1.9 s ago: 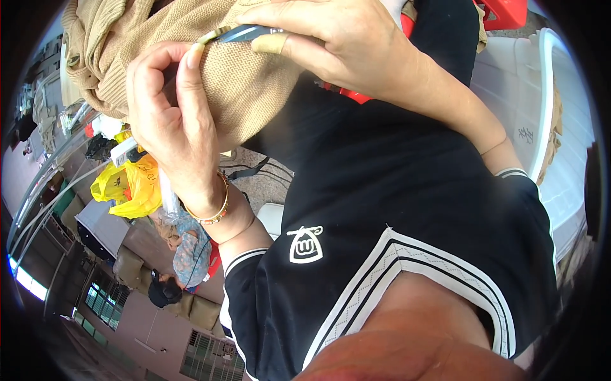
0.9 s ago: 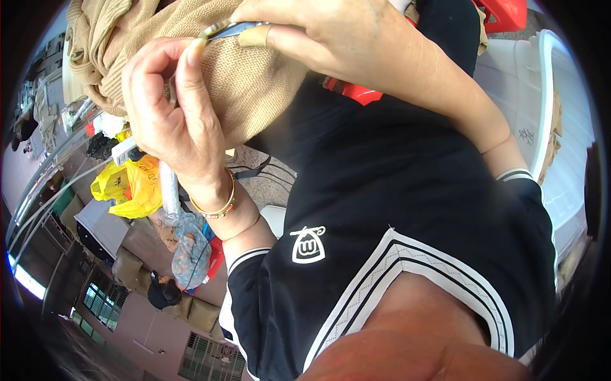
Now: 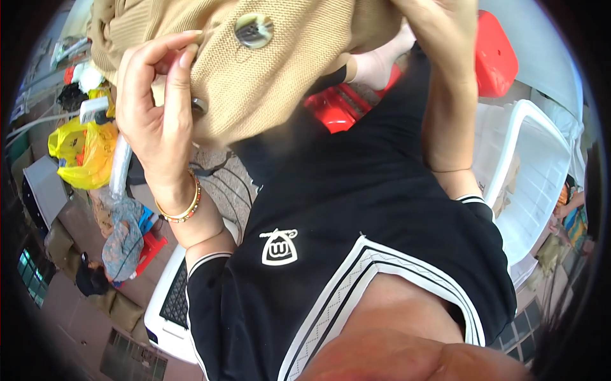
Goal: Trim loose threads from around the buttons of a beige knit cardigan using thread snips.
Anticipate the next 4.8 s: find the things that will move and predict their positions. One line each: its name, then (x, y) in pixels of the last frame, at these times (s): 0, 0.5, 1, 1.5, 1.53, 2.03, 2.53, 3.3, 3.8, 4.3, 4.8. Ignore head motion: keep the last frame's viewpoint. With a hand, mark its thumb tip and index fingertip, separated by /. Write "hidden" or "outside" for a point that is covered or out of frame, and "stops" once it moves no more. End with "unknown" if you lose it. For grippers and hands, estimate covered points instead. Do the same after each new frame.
beige knit cardigan: (234, 62) (267, 50) (257, 56) (251, 34) (251, 34) (253, 33) (255, 40) (245, 76) (267, 63) (258, 68) (257, 57)
metal thread snips: (331, 18) (352, 18) (304, 45) (297, 12) (300, 11) (293, 17) (288, 15) (413, 6) (396, 23) (310, 58) (302, 26)
left hand: (184, 50)/(184, 36) (252, 57)/(236, 31) (237, 44)/(232, 36) (229, 25)/(222, 22) (229, 24)/(221, 21) (232, 15)/(229, 15) (237, 27)/(232, 22) (212, 89)/(201, 63) (240, 54)/(235, 32) (243, 54)/(238, 31) (236, 43)/(233, 35)
right hand: outside (318, 24)/outside (299, 46)/(290, 14) (292, 27)/outside (298, 26)/outside (310, 22)/outside (308, 22)/outside outside (365, 19)/outside (301, 64)/(274, 26) (273, 36)/(264, 17)

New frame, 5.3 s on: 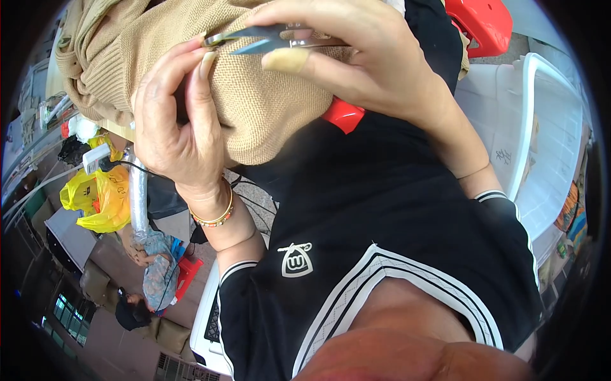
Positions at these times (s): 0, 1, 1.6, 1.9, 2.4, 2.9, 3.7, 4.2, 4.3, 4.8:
beige knit cardigan: (229, 71) (212, 89) (229, 98) (231, 93) (229, 111) (219, 96) (218, 91) (198, 101) (194, 100) (198, 103)
metal thread snips: (286, 38) (261, 29) outside outside (240, 81) (227, 53) (218, 55) (209, 70) (209, 72) (190, 76)
left hand: (206, 57)/(201, 51) (152, 106)/(140, 87) (164, 139)/(158, 121) (209, 105)/(189, 91) (189, 100)/(179, 95) (193, 97)/(184, 92) (190, 81)/(180, 85) (176, 87)/(171, 86) (174, 89)/(168, 87) (187, 88)/(171, 88)
right hand: (273, 50)/(243, 15) (255, 48)/(231, 18) outside (266, 1)/outside (250, 74)/(196, 68) (229, 56)/(193, 56) (216, 69)/(172, 50) (228, 78)/(200, 56) (224, 79)/(201, 57) (227, 75)/(211, 61)

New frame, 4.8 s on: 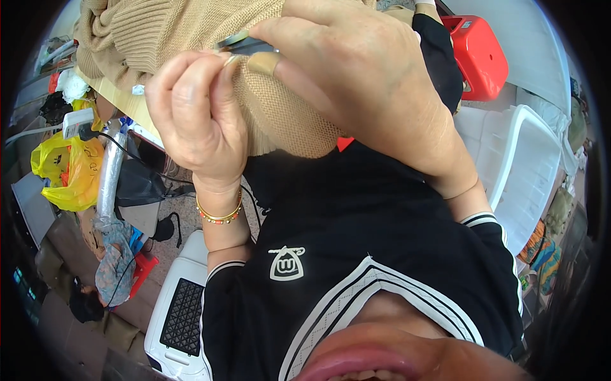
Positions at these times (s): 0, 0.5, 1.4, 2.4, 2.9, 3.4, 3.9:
beige knit cardigan: (248, 78) (232, 90) (245, 92) (242, 110) (239, 116) (241, 103) (238, 98)
metal thread snips: (258, 46) (274, 35) (282, 66) (249, 99) (234, 94) (222, 79) (225, 70)
left hand: (231, 60)/(219, 52) (153, 106)/(139, 95) (209, 110)/(195, 103) (205, 108)/(195, 103) (206, 112)/(192, 99) (195, 109)/(187, 102) (205, 99)/(191, 93)
right hand: (299, 60)/(288, 40) (263, 41)/(250, 7) (284, 96)/(266, 45) (252, 94)/(215, 84) (246, 99)/(211, 71) (234, 86)/(208, 65) (225, 81)/(204, 62)

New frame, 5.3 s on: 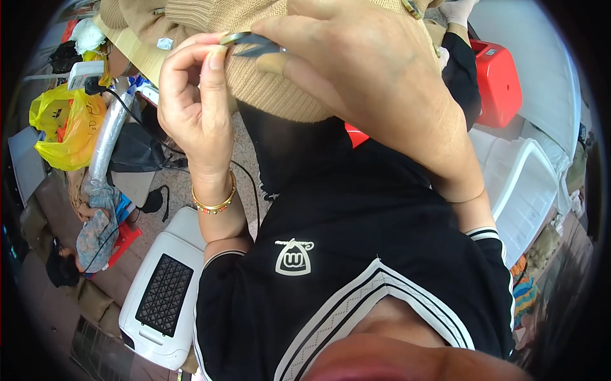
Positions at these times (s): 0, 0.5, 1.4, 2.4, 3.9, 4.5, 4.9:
beige knit cardigan: (263, 76) (257, 74) (312, 36) (326, 19) (198, 64) (319, 67) (377, 77)
metal thread snips: (265, 46) (250, 42) hidden (472, 91) (192, 91) (397, 63) (435, 69)
left hand: (218, 50)/(216, 45) (221, 46)/(213, 45) (149, 66)/(163, 56) (117, 74)/(101, 76) (173, 87)/(144, 115) (191, 75)/(164, 77) (207, 96)/(175, 77)
right hand: (306, 53)/(294, 34) (292, 62)/(293, 50) (450, 12)/outside (461, 85)/(477, 76) (228, 80)/(154, 64) (394, 18)/outside (445, 55)/(454, 11)

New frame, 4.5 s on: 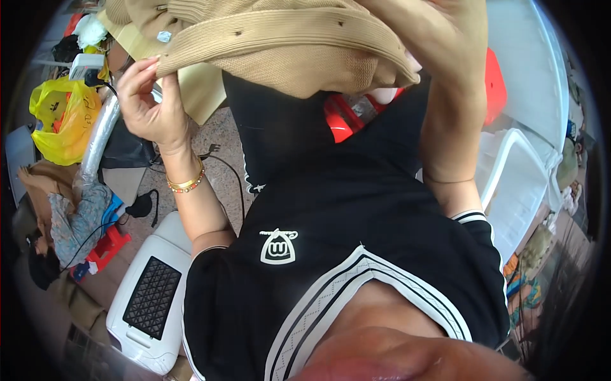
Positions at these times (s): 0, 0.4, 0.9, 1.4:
beige knit cardigan: (277, 43) (320, 38) outside outside
metal thread snips: (347, 33) (399, 48) (430, 61) hidden
left hand: (176, 62)/(152, 62) (184, 75)/(159, 54) unknown
right hand: outside (388, 16)/outside (412, 70)/(419, 37) (327, 38)/outside

